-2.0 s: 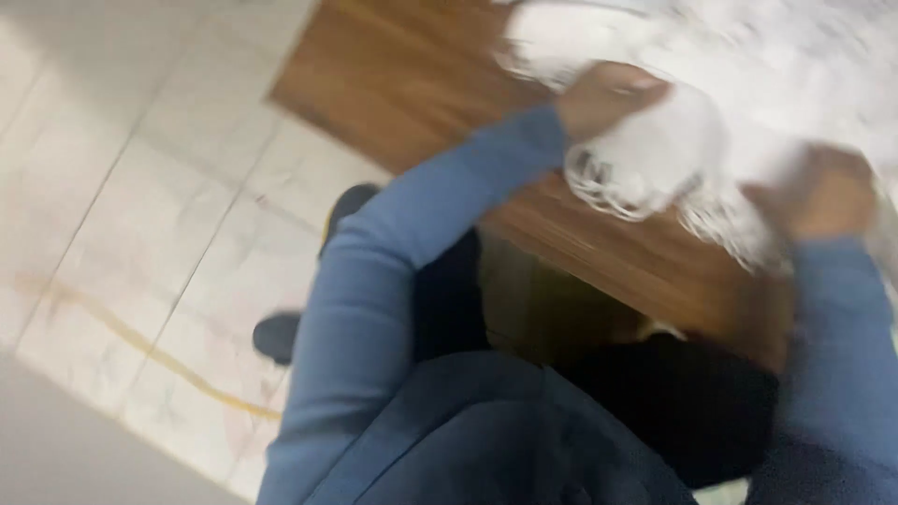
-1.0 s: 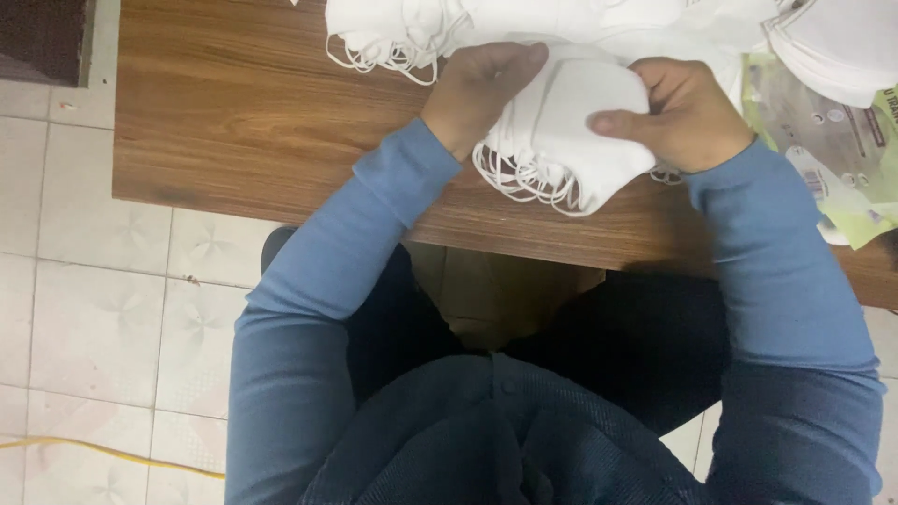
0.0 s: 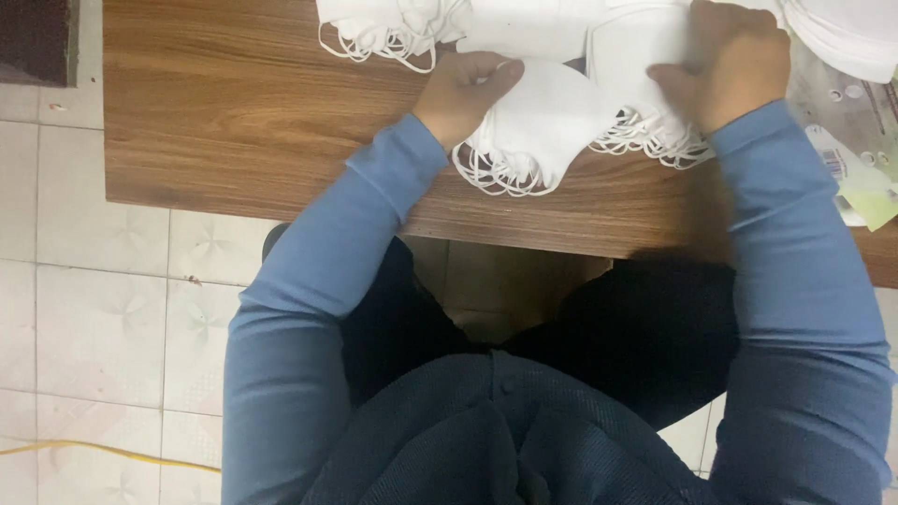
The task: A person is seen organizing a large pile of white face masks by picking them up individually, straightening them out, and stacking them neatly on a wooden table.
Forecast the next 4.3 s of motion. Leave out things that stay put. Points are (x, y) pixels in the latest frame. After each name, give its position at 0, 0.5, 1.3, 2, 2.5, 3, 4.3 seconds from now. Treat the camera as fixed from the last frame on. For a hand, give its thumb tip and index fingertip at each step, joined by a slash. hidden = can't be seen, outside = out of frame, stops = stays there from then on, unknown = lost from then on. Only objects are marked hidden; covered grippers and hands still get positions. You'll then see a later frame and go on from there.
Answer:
stack of white face masks: (540, 123) (536, 121) (531, 104) (517, 125) (530, 111) stops
white face mask: (631, 70) (631, 70) (638, 76) (576, 98) hidden hidden hidden
left hand: (514, 73)/(519, 68) (516, 76)/(517, 67) (498, 58)/(511, 54) (506, 56)/(520, 52) (507, 72)/(513, 28) (497, 80)/(516, 68) (512, 71)/(514, 68)
right hand: (661, 64)/(696, 26) (664, 67)/(692, 23) (669, 68)/(683, 38) (608, 98)/(611, 77) (636, 58)/(659, 36) (660, 69)/(679, 34) (653, 68)/(675, 27)

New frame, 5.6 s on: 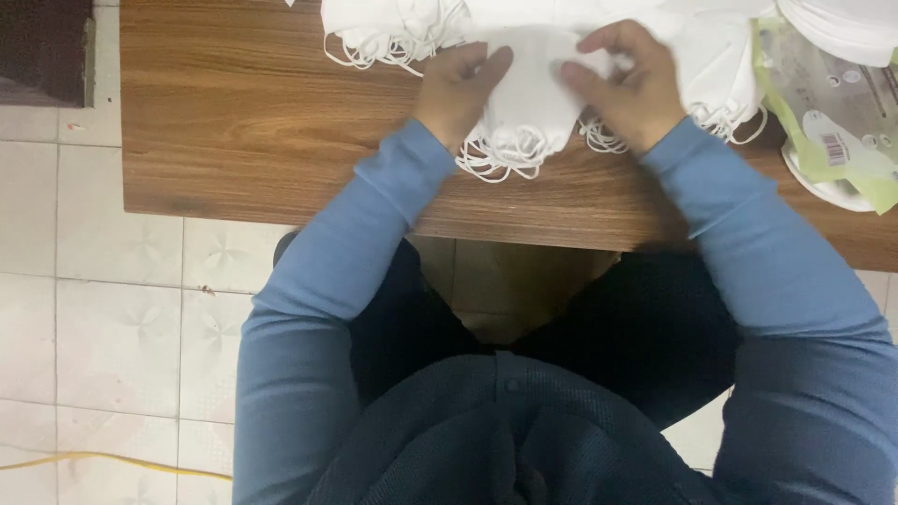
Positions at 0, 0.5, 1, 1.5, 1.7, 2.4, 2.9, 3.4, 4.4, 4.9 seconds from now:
white face mask: hidden (626, 60) (632, 45) (561, 83) (555, 84) hidden hidden hidden hidden hidden
white face mask: hidden hidden hidden hidden hidden hidden (624, 61) (600, 69) hidden hidden
white face mask: hidden hidden hidden hidden hidden hidden hidden hidden (622, 59) (570, 75)
left hand: (503, 59)/(507, 54) (496, 56)/(502, 59) (507, 54)/(516, 44) (516, 57)/(526, 50) (518, 61)/(531, 51) (506, 80)/(534, 56) (500, 75)/(517, 49) (509, 58)/(512, 47) (491, 59)/(495, 51) (503, 53)/(517, 53)
right hand: (575, 68)/(592, 51) (654, 46)/(682, 5) (674, 18)/outside (588, 65)/(596, 52) (579, 72)/(601, 36) (640, 39)/(645, 25) (658, 61)/(664, 34) (629, 60)/(630, 44) (655, 36)/(664, 8) (605, 52)/(601, 34)

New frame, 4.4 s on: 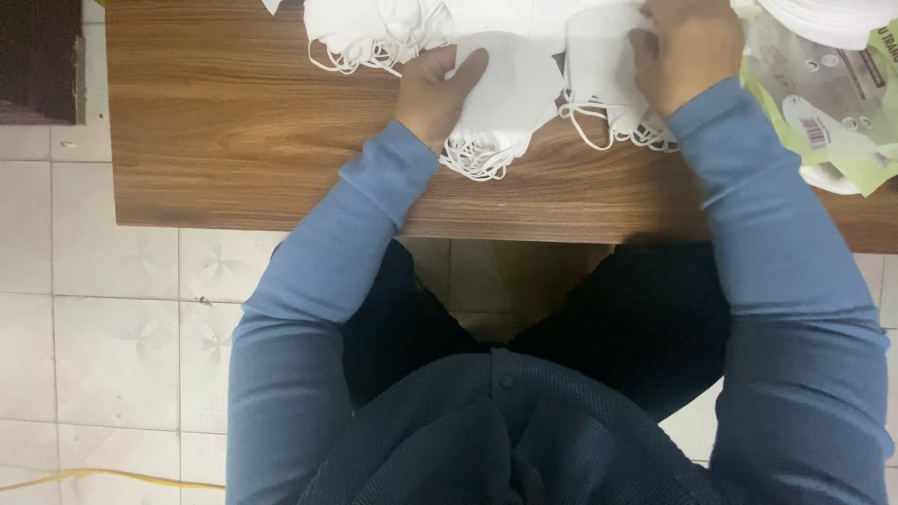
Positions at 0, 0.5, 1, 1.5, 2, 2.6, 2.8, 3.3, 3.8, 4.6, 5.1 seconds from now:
stack of white face masks: (508, 98) (506, 106) (515, 105) (508, 99) (510, 86) (517, 109) (525, 104) (506, 91) stops
white face mask: (610, 56) (559, 73) (532, 91) hidden hidden hidden hidden hidden hidden hidden hidden
white face mask: hidden hidden hidden (609, 54) (619, 38) (547, 94) (538, 94) hidden hidden hidden hidden
white face mask: hidden hidden hidden hidden hidden hidden hidden (630, 79) (630, 79) (625, 75) (629, 50)
left hand: (479, 60)/(483, 52) (490, 54)/(504, 54) (495, 61)/(507, 60) (482, 56)/(491, 54) (480, 40)/(489, 24) (504, 59)/(519, 50) (499, 58)/(515, 48) (464, 45)/(471, 18) (473, 71)/(491, 44) (474, 73)/(492, 56) (479, 60)/(484, 44)
right hand: (643, 32)/(650, 4) (592, 50)/(588, 32) (574, 55)/(579, 50) (629, 58)/(640, 6) (657, 12)/outside (569, 77)/(565, 62) (569, 69)/(572, 53) (639, 60)/(653, 16) (678, 33)/(672, 33) (648, 59)/(667, 38) (669, 19)/outside

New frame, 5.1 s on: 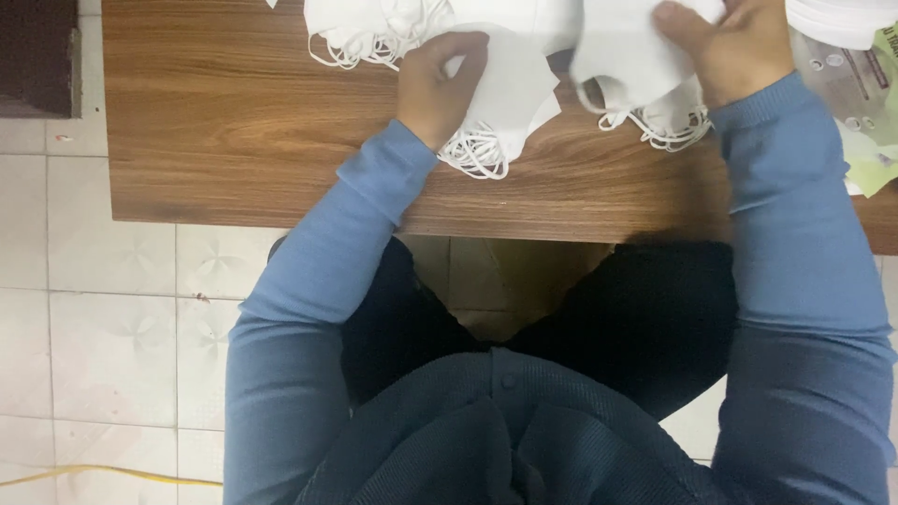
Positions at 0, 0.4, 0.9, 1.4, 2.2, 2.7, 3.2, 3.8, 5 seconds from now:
stack of white face masks: (505, 93) (515, 107) (507, 95) (503, 95) (514, 106) (506, 101) (510, 81) (511, 109) (509, 88)
white face mask: (631, 45) (529, 94) hidden hidden hidden hidden hidden hidden hidden
white face mask: hidden hidden (626, 57) (629, 46) (527, 94) hidden hidden hidden hidden
white face mask: hidden hidden hidden hidden hidden (634, 60) (644, 41) (553, 93) hidden
left hand: (479, 54)/(484, 38) (486, 52)/(496, 40) (473, 40)/(482, 34) (467, 41)/(473, 37) (487, 51)/(499, 49) (471, 51)/(479, 44) (473, 29)/(480, 6) (495, 49)/(508, 43) (476, 41)/(485, 21)
right hand: (672, 13)/outside (555, 80)/(552, 55) (639, 59)/(661, 4) (665, 6)/outside (563, 65)/(562, 51) (658, 58)/(674, 4) outside/(710, 2) (581, 55)/(583, 47) (672, 15)/(696, 1)

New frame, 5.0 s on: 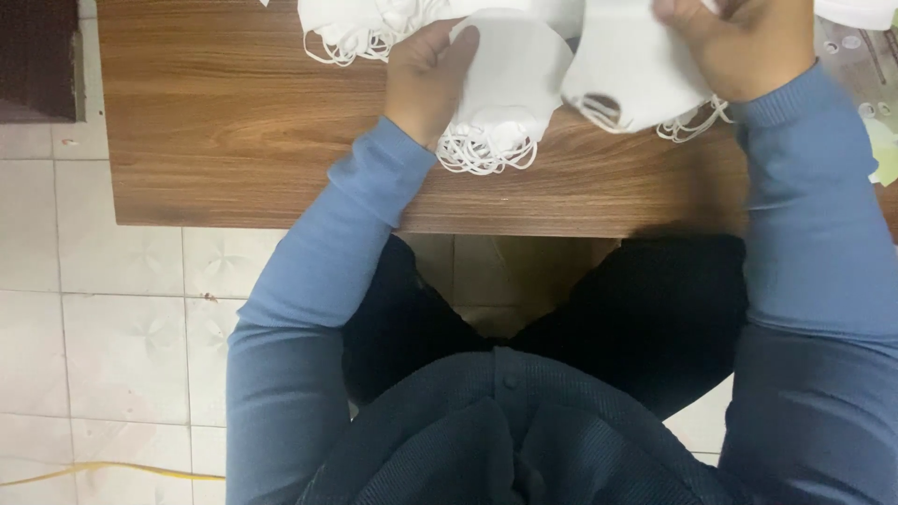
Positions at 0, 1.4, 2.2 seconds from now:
stack of white face masks: (505, 84) (527, 96) (510, 96)
white face mask: (634, 63) (537, 87) hidden
left hand: (470, 37)/(478, 16) (491, 71)/(510, 38) (487, 71)/(494, 43)
right hand: (673, 1)/outside (673, 17)/(678, 10) (670, 27)/(668, 12)

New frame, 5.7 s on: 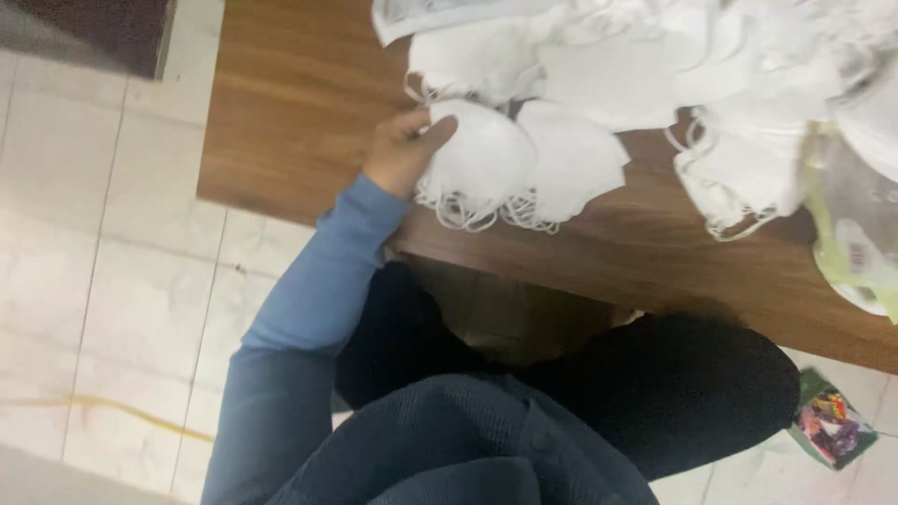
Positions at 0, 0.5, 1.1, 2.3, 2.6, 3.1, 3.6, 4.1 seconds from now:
stack of white face masks: (477, 157) (481, 150) (485, 90) (531, 143) (531, 130) (553, 175) (564, 175) (542, 161)
white face mask: hidden hidden hidden (641, 130) (657, 134) (595, 182) (588, 177) (599, 194)
left hand: (452, 121)/(445, 117) (460, 115)/(459, 115) (426, 47)/(432, 48) (492, 93)/(482, 92) (498, 92)/(498, 95) (544, 120)/(546, 136) (530, 127)/(540, 132) (523, 125)/(532, 130)

